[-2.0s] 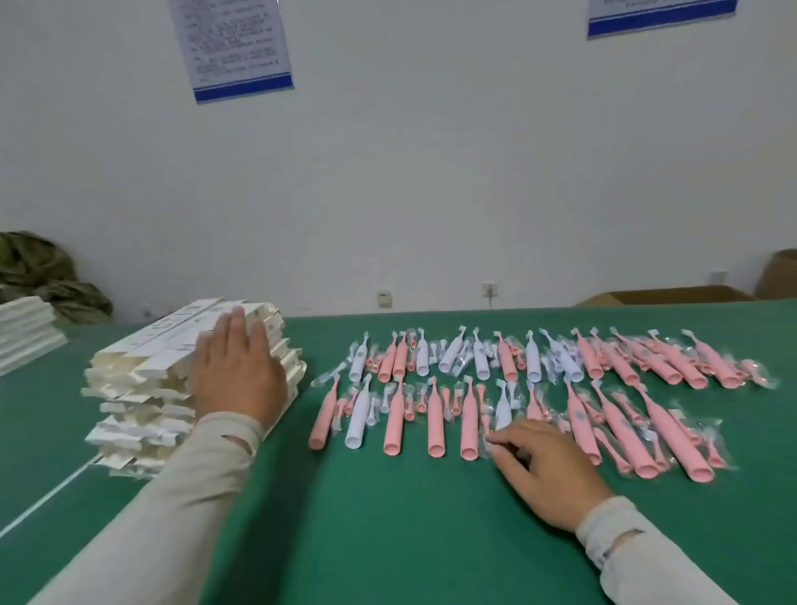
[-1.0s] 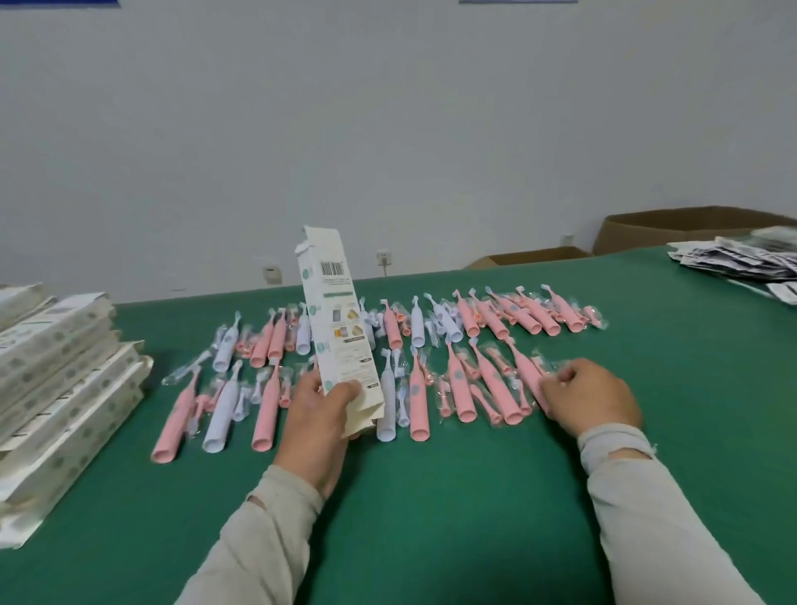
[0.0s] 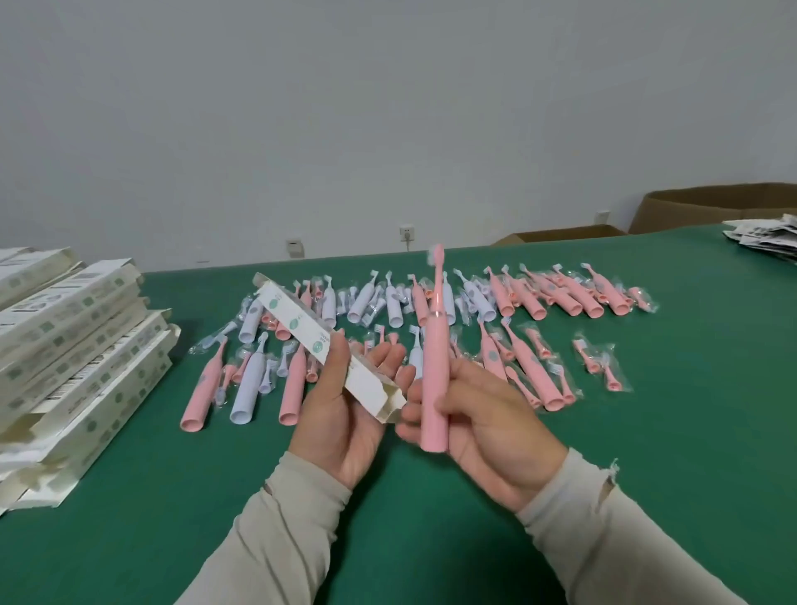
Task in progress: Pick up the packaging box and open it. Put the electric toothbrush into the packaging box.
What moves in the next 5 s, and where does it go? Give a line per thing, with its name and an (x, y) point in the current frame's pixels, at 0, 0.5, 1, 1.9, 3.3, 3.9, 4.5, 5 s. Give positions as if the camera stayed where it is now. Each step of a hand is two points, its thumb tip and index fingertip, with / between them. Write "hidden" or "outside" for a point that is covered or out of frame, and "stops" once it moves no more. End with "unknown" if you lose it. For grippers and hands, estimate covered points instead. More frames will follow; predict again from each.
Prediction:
white Wisdent packaging box: (326, 346) (335, 338) (326, 346) (331, 332) (340, 323) (355, 344) (351, 337) (393, 315)
pink electric toothbrush: (436, 355) (441, 360) (439, 365) (460, 352) (458, 363) (465, 370) (498, 350) (515, 343)
left hand: (341, 334)/(380, 345) (389, 347)/(395, 346) (364, 341)/(386, 349) (389, 352)/(402, 343) (398, 358)/(411, 338) (376, 353)/(422, 353) (394, 362)/(402, 341) (361, 377)/(352, 316)
right hand: (427, 403)/(408, 379) (394, 402)/(417, 407) (392, 419)/(390, 396) (414, 393)/(418, 395) (419, 390)/(422, 393) (417, 395)/(429, 398) (453, 362)/(456, 366) (503, 325)/(476, 342)

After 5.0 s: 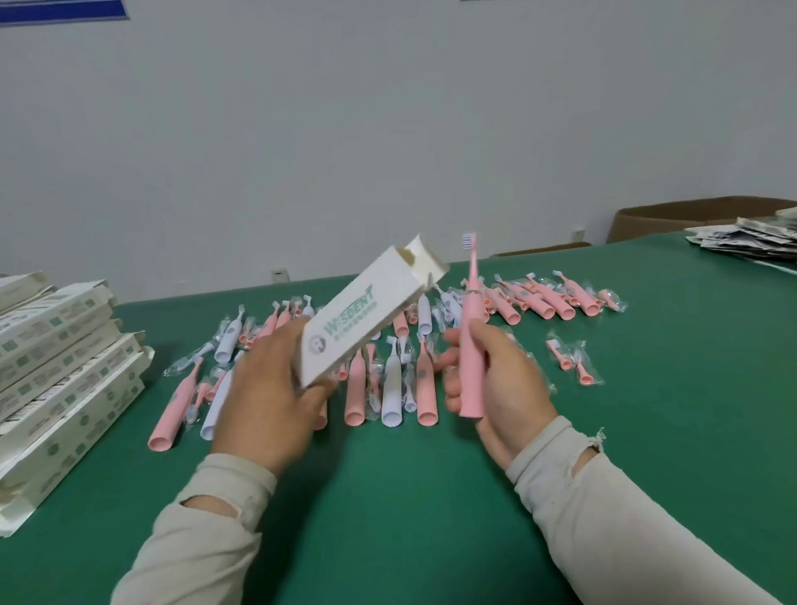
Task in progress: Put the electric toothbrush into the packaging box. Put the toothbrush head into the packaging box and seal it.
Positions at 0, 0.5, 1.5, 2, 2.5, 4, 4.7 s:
white Wisdent packaging box: (359, 314) (358, 358) (365, 365) (363, 364) (365, 362) (381, 370) (386, 366)
pink electric toothbrush: (472, 328) (532, 302) (467, 333) (449, 340) (444, 347) hidden hidden
left hand: (331, 380)/(319, 318) (304, 396)/(308, 349) (317, 405)/(322, 346) (316, 404)/(317, 345) (318, 404)/(318, 346) (330, 402)/(333, 346) (325, 396)/(341, 342)
right hand: (465, 317)/(442, 337) (496, 301)/(512, 299) (509, 327)/(507, 319) (505, 313)/(522, 299) (465, 340)/(449, 332) (455, 359)/(449, 358) (456, 357)/(448, 323)

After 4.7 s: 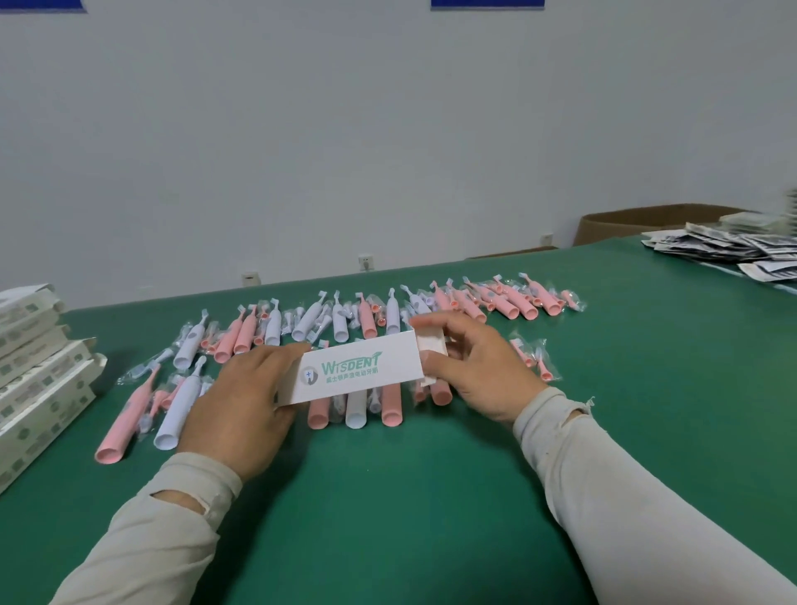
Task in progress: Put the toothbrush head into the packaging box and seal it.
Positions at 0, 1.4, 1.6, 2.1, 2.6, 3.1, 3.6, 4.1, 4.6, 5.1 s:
white Wisdent packaging box: (349, 367) (347, 368) (353, 369) (356, 377) (356, 379) (347, 374) (355, 380) (355, 382) (348, 373) (350, 374)
pink brush head in clear wrapper: (522, 351) (438, 322) (445, 320) (442, 350) (440, 348) (422, 353) hidden hidden hidden hidden
pink brush head in clear wrapper: (543, 363) (449, 374) (467, 368) (475, 386) (473, 390) (473, 399) (468, 365) (495, 381) (486, 333) (451, 337)
left hand: (287, 399)/(304, 343) (293, 403)/(293, 351) (299, 409)/(304, 354) (316, 409)/(308, 353) (314, 410)/(310, 354) (293, 409)/(298, 354) (310, 408)/(310, 358) (314, 409)/(310, 357) (298, 408)/(300, 355) (295, 408)/(298, 352)
right hand: (418, 356)/(409, 322) (423, 335)/(445, 342) (435, 326)/(433, 323) (444, 336)/(446, 314) (451, 325)/(465, 332) (433, 340)/(436, 327) (431, 352)/(429, 356) (472, 337)/(470, 338) (482, 336)/(473, 321) (463, 331)/(465, 324)

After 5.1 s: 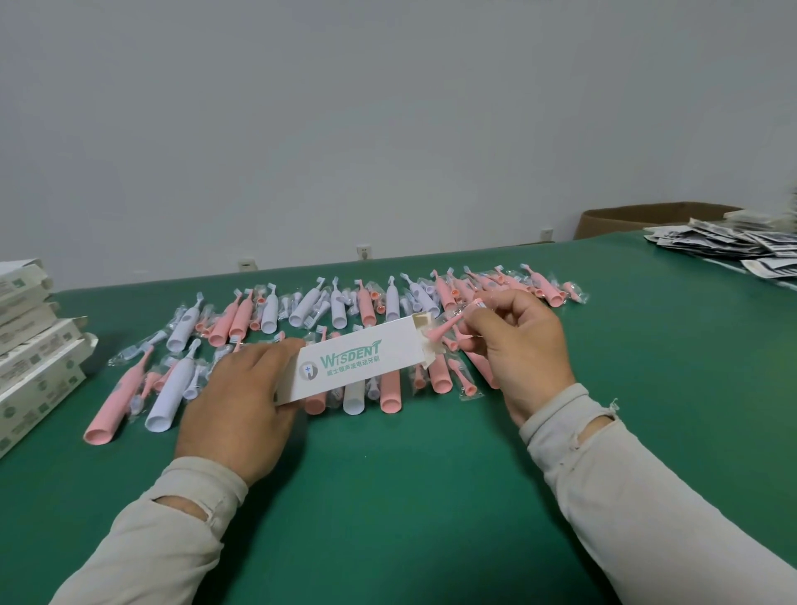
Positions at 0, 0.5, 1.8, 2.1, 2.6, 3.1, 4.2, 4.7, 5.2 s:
white Wisdent packaging box: (349, 359) (349, 357) (355, 360) (354, 357) (354, 354) (354, 354) (361, 338) (375, 327) (570, 294)
left hand: (291, 392)/(296, 335) (295, 394)/(298, 337) (309, 396)/(306, 340) (309, 395)/(305, 337) (309, 396)/(307, 338) (308, 394)/(305, 334) (328, 392)/(313, 325) (374, 386)/(355, 332) (424, 433)/(421, 376)
right hand: (466, 317)/(469, 310) (462, 324)/(464, 311) (433, 358)/(419, 308) (437, 338)/(419, 312) (430, 330)/(425, 311) (436, 330)/(433, 326) (415, 339)/(417, 290) (376, 367)/(387, 326) (533, 310)/(564, 298)

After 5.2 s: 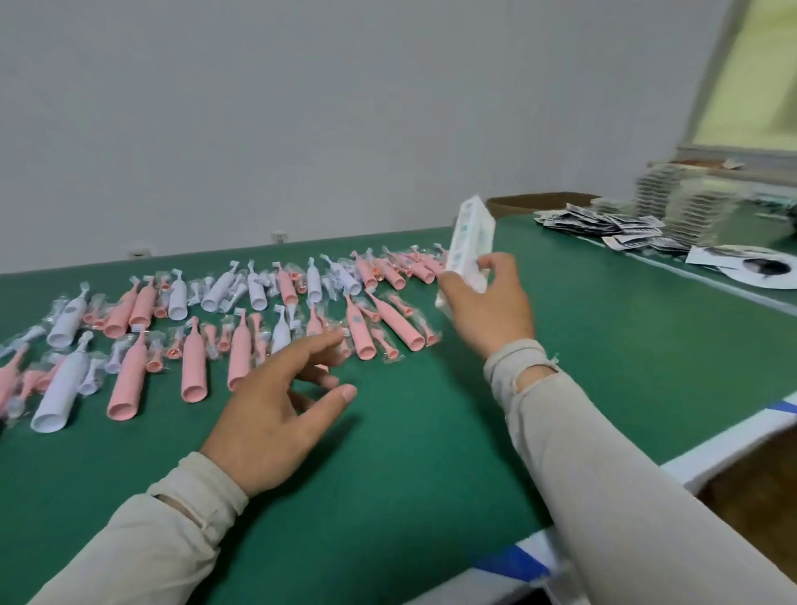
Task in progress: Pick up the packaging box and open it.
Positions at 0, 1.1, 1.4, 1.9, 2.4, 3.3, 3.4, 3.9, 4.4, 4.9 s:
white Wisdent packaging box: (467, 252) (542, 311) stops
white Wisdent packaging box: outside outside outside outside outside (202, 331) (148, 319) (144, 302) (129, 324) (149, 310)
left hand: (352, 387)/(347, 336) (217, 349)/(223, 342) (172, 380)/(177, 367) outside outside (211, 296)/(254, 315) (172, 289)/(203, 301) (198, 300)/(219, 305) (173, 295)/(213, 310) (191, 293)/(236, 311)
right hand: (442, 274)/(467, 263) (239, 323)/(241, 315) (249, 368)/(242, 367) (248, 364)/(242, 370) (246, 341)/(242, 350) (241, 338)/(218, 364) (238, 340)/(238, 377) (225, 365)/(253, 362) (222, 371)/(229, 351) (236, 351)/(233, 349)

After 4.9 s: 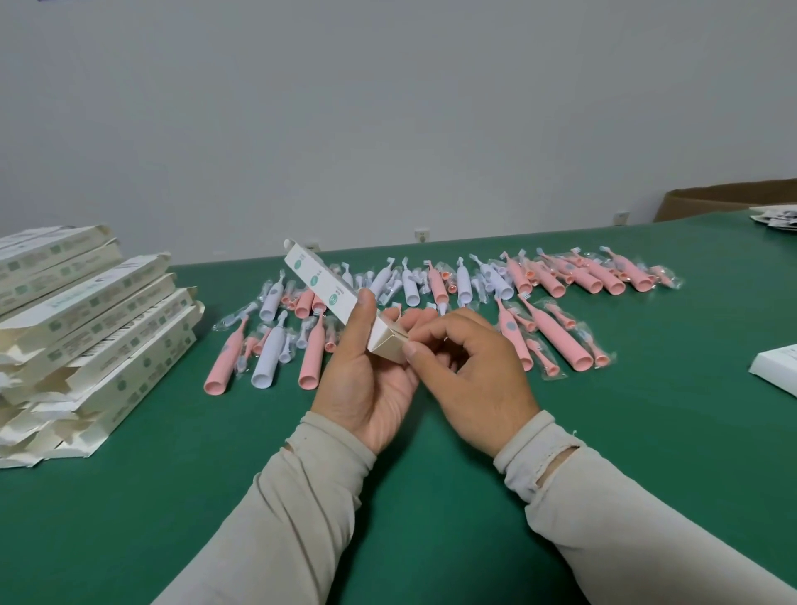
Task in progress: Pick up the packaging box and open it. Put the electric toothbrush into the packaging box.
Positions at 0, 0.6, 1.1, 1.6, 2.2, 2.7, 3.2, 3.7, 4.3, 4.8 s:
white Wisdent packaging box: (345, 303) (423, 298) (407, 296) (397, 323) (388, 316) (394, 318) (397, 324) stops
pink electric toothbrush: (558, 337) (558, 337) (558, 337) (552, 329) (547, 322) (573, 336) (578, 272) (549, 296) (483, 314) (481, 326)
left hand: (375, 289)/(405, 309) (383, 361)/(379, 324) (408, 327)/(365, 286) (391, 351)/(363, 314) (385, 342)/(349, 318) (389, 343)/(353, 318) (389, 357)/(354, 318) (390, 355)/(364, 307) (375, 361)/(358, 313) (374, 362)/(358, 314)
right hand: (406, 347)/(405, 345) (514, 264)/(485, 285) (483, 282)/(476, 271) (477, 328)/(471, 271) (555, 320)/(559, 321) (566, 343)/(589, 343) (536, 282)/(533, 282) (527, 296)/(512, 290) (515, 303)/(501, 287) (493, 316)/(490, 312)

